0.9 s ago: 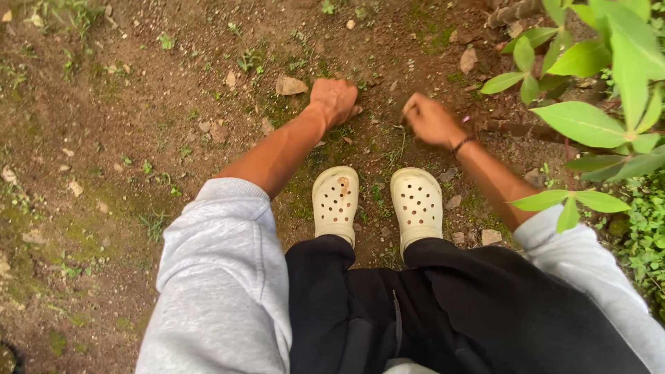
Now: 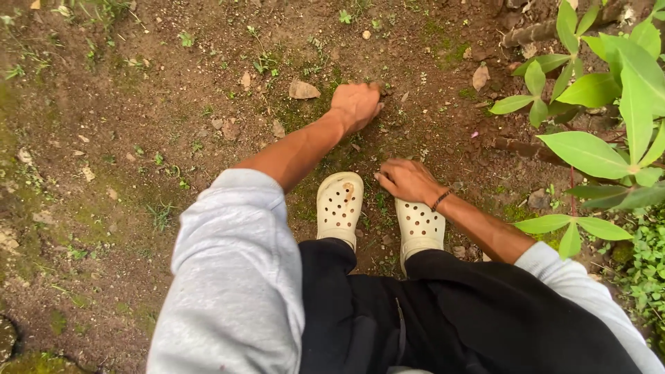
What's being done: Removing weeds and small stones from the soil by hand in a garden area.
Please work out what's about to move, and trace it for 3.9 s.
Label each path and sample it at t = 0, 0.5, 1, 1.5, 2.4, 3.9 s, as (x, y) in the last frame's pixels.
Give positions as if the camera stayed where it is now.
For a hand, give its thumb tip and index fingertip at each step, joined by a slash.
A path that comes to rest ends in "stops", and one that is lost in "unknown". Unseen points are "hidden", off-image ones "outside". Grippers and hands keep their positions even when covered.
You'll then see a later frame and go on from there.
left hand: (373, 101)/(367, 94) (379, 111)/(371, 118) (350, 135)/(350, 134) (330, 119)/(324, 124) (313, 99)/(306, 97) (355, 99)/(340, 109)
right hand: (379, 174)/(391, 179) (392, 172)/(395, 168) (402, 120)/(412, 107) (414, 133)/(404, 133) (401, 144)/(404, 146) (380, 124)/(372, 120)

